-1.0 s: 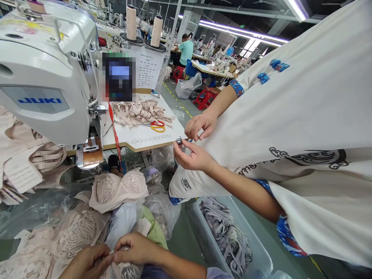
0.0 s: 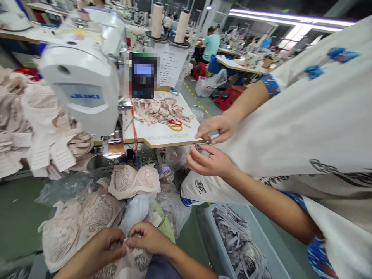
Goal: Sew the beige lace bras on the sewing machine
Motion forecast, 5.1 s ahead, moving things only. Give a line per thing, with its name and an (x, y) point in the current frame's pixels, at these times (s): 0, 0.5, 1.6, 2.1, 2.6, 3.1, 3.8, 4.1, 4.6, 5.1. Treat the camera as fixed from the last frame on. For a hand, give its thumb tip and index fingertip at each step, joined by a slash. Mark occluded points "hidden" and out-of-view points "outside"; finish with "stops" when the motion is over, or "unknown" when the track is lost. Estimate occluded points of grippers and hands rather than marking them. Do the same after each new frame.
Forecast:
small metal bobbin case: (198, 147) (198, 147) (198, 147) (198, 147) (173, 152) (143, 155) (124, 165) (123, 163) (121, 157) hidden
beige lace bra: (125, 262) (117, 251) (127, 217) (132, 217) (131, 218) (129, 221) stops
left hand: (124, 246)/(119, 253) (113, 232)/(109, 243) (142, 188)/(143, 184) (165, 167)/(163, 156) (176, 162)/(178, 156) (146, 164)/(148, 158) (127, 174)/(127, 168) (125, 171)/(125, 166) (119, 161)/(119, 160) (119, 158)/(116, 156)
right hand: (125, 245)/(127, 244) (118, 235)/(119, 235) (192, 146)/(191, 145) (183, 153)/(182, 150) (171, 171)/(169, 163) (156, 170)/(154, 162) (130, 176)/(130, 171) (128, 172)/(127, 168) (124, 163)/(121, 161) (122, 158)/(120, 158)

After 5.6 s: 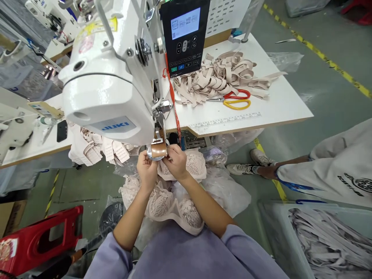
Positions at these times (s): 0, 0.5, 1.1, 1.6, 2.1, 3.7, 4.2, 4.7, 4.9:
beige lace bra: (174, 209) (174, 209) (174, 209) (174, 214) (171, 222) (154, 169) (152, 163) stops
left hand: (159, 154)/(153, 152) (160, 154)/(155, 152) (157, 151)/(153, 155) (161, 164)/(159, 166) (169, 209)/(160, 213) (148, 157)/(138, 162) (142, 147)/(129, 148) stops
right hand: (162, 153)/(161, 153) (163, 152)/(162, 152) (168, 160)/(170, 156) (179, 212)/(177, 207) (175, 211)/(175, 210) (160, 155)/(169, 157) (159, 150)/(159, 144) (157, 149)/(158, 144) (160, 148)/(161, 144)

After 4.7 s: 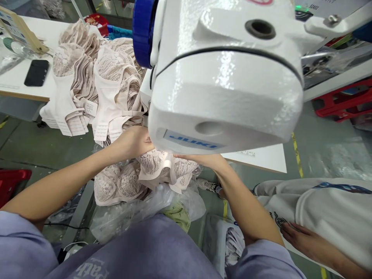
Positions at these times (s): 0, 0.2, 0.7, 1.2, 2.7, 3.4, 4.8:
right hand: (173, 155)/(172, 148) (175, 154)/(174, 149) (185, 148)/(183, 140) (199, 162)/(190, 156) (171, 154)/(172, 161) (176, 153)/(186, 166) (193, 166)/(193, 160)

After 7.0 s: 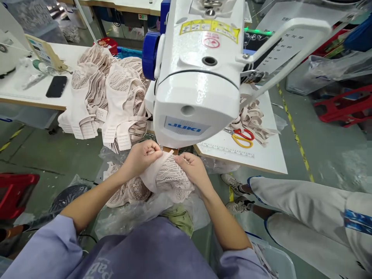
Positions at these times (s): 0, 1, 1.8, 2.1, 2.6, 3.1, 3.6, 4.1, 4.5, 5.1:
beige lace bra: (167, 175) (168, 169) (177, 178) (179, 213) (170, 175) (169, 165) (170, 165) (169, 164) (173, 165) (173, 190)
left hand: (162, 152)/(157, 156) (156, 146)/(149, 149) (183, 200)/(196, 191) (179, 218)/(184, 202) (165, 164)/(154, 167) (160, 144)/(155, 145) unknown
right hand: (175, 157)/(178, 165) (178, 179)/(167, 171) (189, 200)/(186, 207) (176, 211)/(170, 213) (175, 163)/(179, 168) (173, 151)/(172, 146) (174, 151)/(173, 147) (190, 155)/(179, 152) (199, 158)/(193, 156) (171, 172)/(170, 179)

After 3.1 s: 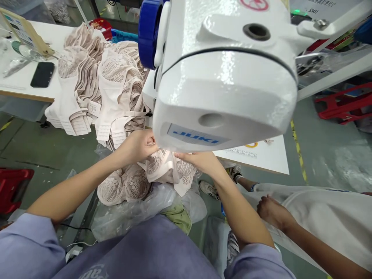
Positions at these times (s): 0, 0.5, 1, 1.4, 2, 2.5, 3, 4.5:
beige lace bra: (169, 168) (168, 168) (167, 165) (172, 166) (172, 194) (166, 170) (168, 169) (175, 172)
right hand: (173, 153)/(172, 147) (173, 153)/(172, 147) (191, 156)/(178, 151) (200, 159)/(193, 156) (171, 178)/(169, 185) (171, 152)/(175, 161) (174, 152)/(180, 161) (204, 174)/(207, 169)

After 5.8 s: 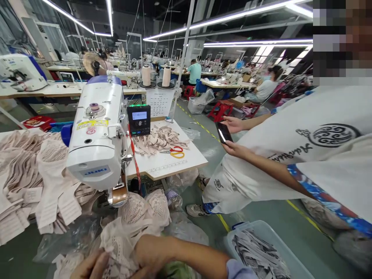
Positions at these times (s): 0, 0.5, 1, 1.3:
beige lace bra: (119, 248) (142, 228) (138, 227) (136, 237)
right hand: outside/(131, 275) (154, 272)/(164, 258) (131, 247)/(137, 239) (129, 227)/(132, 232)

